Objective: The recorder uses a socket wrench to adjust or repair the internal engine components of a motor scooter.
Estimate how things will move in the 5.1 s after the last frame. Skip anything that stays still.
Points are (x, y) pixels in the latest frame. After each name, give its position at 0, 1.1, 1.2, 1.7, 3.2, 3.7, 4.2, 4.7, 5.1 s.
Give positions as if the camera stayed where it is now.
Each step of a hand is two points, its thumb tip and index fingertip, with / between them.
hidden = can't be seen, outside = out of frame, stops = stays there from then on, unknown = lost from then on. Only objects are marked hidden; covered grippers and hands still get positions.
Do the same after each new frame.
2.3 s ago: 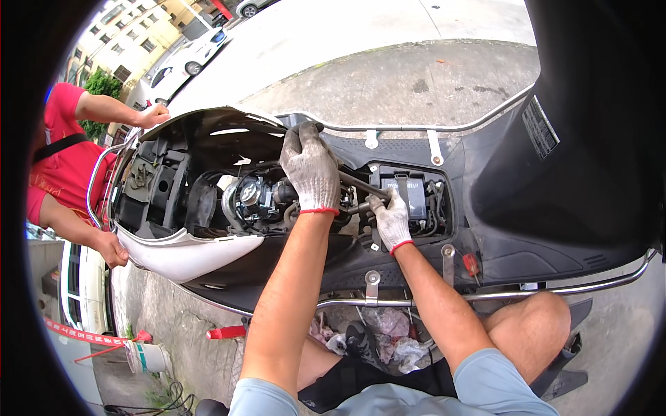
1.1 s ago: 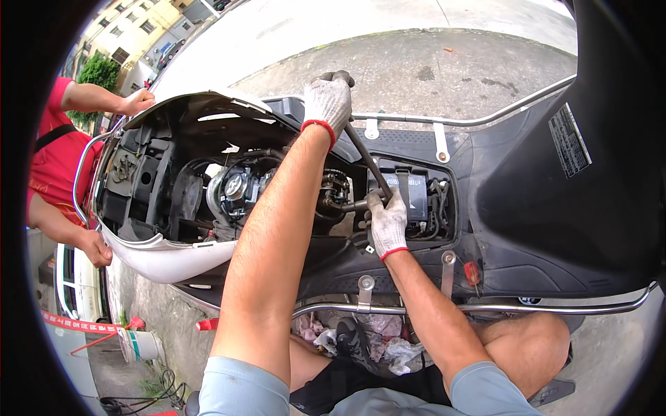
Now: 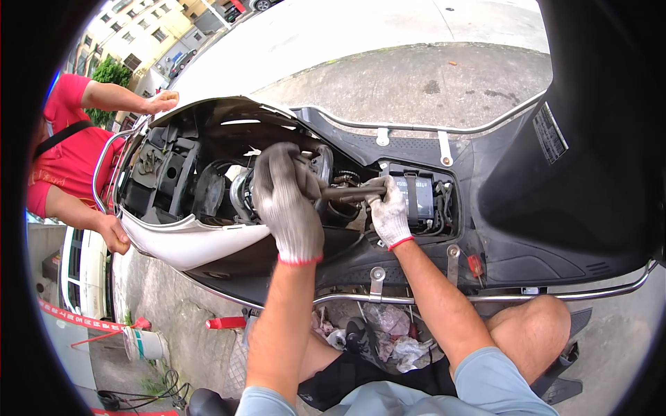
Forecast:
L-shaped metal socket wrench: (339, 192) (349, 155) (348, 156) (351, 156) (364, 145) (381, 140) (369, 146) (361, 187) (364, 184)
left hand: (278, 149)/(293, 149) (316, 82)/(328, 90) (316, 82)/(328, 90) (318, 83)/(330, 92) (335, 84)/(343, 88) (360, 81)/(363, 80) (341, 85)/(351, 90) (309, 165)/(321, 164) (309, 153)/(328, 155)
right hand: (368, 191)/(369, 187) (367, 186)/(374, 185) (367, 186)/(374, 185) (368, 186)/(373, 185) (379, 177)/(385, 177) (383, 178)/(386, 180) (384, 177)/(389, 176) (381, 179)/(382, 174) (379, 180)/(379, 177)

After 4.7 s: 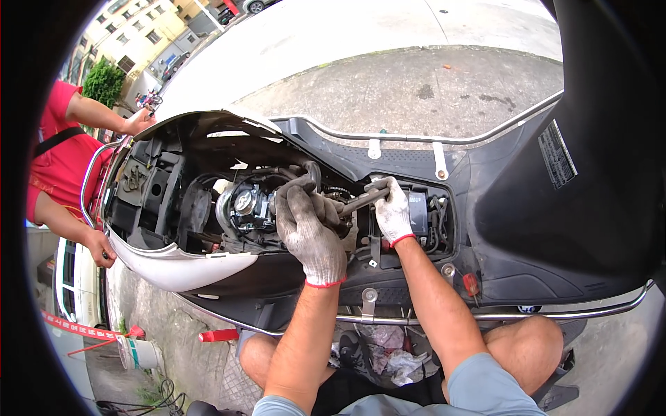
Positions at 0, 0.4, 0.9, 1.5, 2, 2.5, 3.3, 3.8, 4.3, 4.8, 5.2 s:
L-shaped metal socket wrench: (353, 205) (356, 202) (355, 197) (352, 181) (355, 182) (351, 230) (311, 290) (310, 291) (310, 291) (335, 277) (337, 203)
left hand: (295, 188)/(308, 186) (295, 175)/(315, 176) (302, 161)/(322, 168) (308, 127)/(327, 142) (326, 130)/(338, 142) (297, 227)/(305, 213) (263, 282)/(285, 285) (266, 283)/(289, 287) (268, 281)/(290, 287) (271, 276)/(290, 279) (252, 182)/(268, 180)
right hand: (375, 192)/(375, 188) (372, 193)/(372, 190) (374, 192)/(372, 186) (371, 188)/(376, 183) (376, 189)/(378, 185) (375, 239)/(380, 231) (355, 191)/(358, 180) (355, 190)/(357, 182) (358, 191)/(362, 183) (361, 290)/(360, 280) (373, 209)/(379, 203)

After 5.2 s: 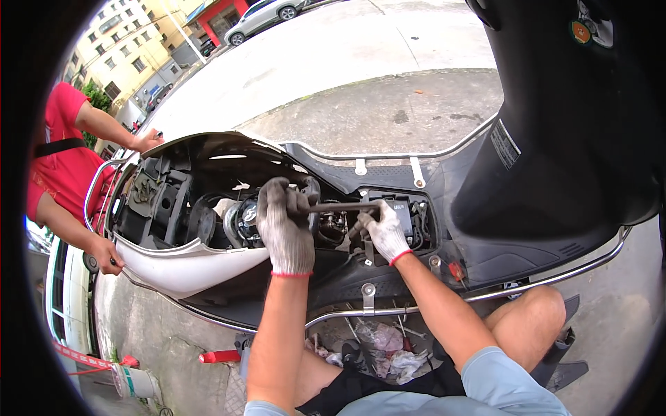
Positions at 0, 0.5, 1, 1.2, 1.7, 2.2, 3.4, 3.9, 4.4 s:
L-shaped metal socket wrench: (335, 207) (328, 186) (333, 200) (335, 195) (335, 191) (330, 190) (333, 174) (336, 176) (350, 179)
left hand: (272, 184)/(283, 184) (281, 152)/(291, 153) (294, 176)/(306, 178) (290, 162)/(305, 165) (289, 152)/(306, 162) (289, 151)/(305, 160) (296, 125)/(311, 136) (299, 127)/(315, 139) (312, 129)/(324, 139)
right hand: (363, 215)/(367, 211) (348, 196)/(354, 191) (349, 202)/(350, 194) (351, 199)/(348, 190) (364, 165)/(360, 181) (366, 164)/(360, 179) (369, 166)/(360, 179) (372, 168)/(363, 178) (374, 166)/(367, 175)

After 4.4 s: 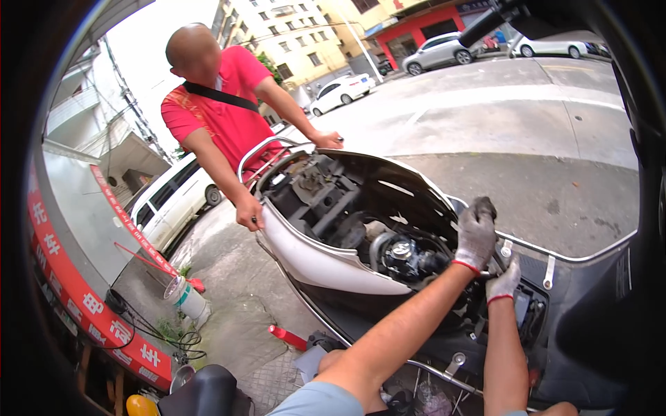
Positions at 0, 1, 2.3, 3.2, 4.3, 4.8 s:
L-shaped metal socket wrench: (496, 256) (497, 255) (498, 255) (493, 256) (487, 244) (489, 237)
left hand: (485, 201)/(491, 213) (486, 198)/(490, 210) (486, 200)/(491, 211) (483, 199)/(489, 213) (474, 180)/(478, 198) (480, 171)/(484, 189)
right hand: (518, 251)/(510, 257) (519, 250)/(509, 251) (519, 251)/(509, 254) (516, 254)/(505, 244) (517, 250)/(505, 257) (516, 252)/(505, 257)

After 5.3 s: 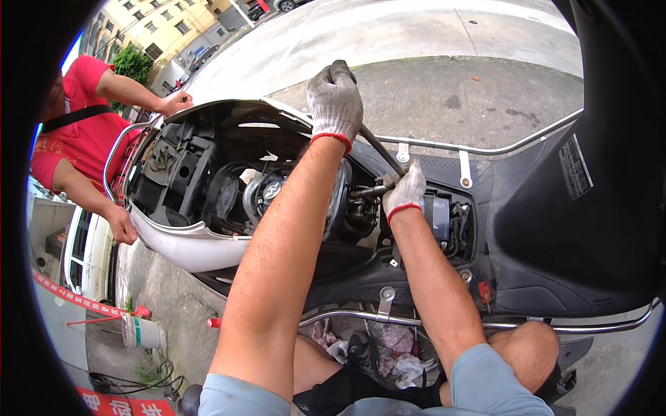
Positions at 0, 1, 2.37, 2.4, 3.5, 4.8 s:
L-shaped metal socket wrench: (375, 142) (380, 205) (389, 172) (392, 172) (397, 170) (383, 223)
left hand: (338, 62)/(348, 83) (341, 144)/(359, 167) (369, 96)/(378, 111) (374, 97)/(381, 112) (384, 101)/(386, 110) (340, 183)/(356, 199)
right hand: (418, 158)/(407, 166) (431, 194)/(420, 207) (426, 194)/(413, 204) (426, 195)/(414, 205) (427, 196)/(414, 206) (417, 192)/(410, 203)

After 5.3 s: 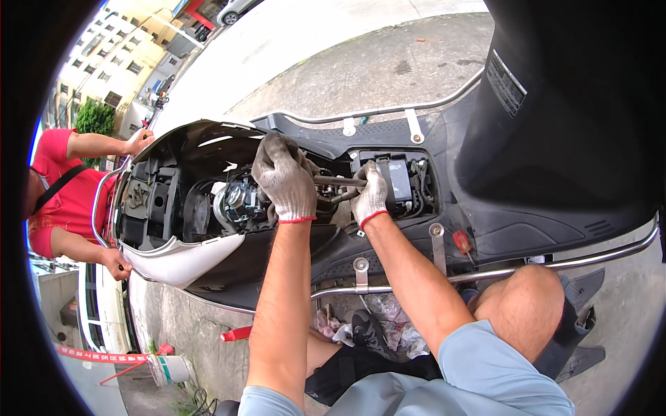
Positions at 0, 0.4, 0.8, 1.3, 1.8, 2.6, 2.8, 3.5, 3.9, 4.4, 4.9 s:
L-shaped metal socket wrench: (329, 181) (329, 179) (329, 175) (336, 183) (327, 163) (327, 159) (328, 159) (329, 149) (327, 145) (328, 143) (329, 137)
left hand: (270, 135)/(291, 148) (271, 132)/(293, 147) (274, 125)/(294, 143) (281, 135)/(301, 152) (274, 116)/(293, 132) (272, 115)/(292, 128) (270, 115)/(292, 127) (278, 99)/(295, 111) (276, 95)/(293, 105) (272, 95)/(293, 105) (276, 83)/(295, 96)
right hand: (372, 160)/(363, 172) (374, 160)/(366, 172) (376, 161)/(365, 171) (376, 163)/(367, 172) (377, 147)/(366, 157) (372, 142)/(364, 152) stops

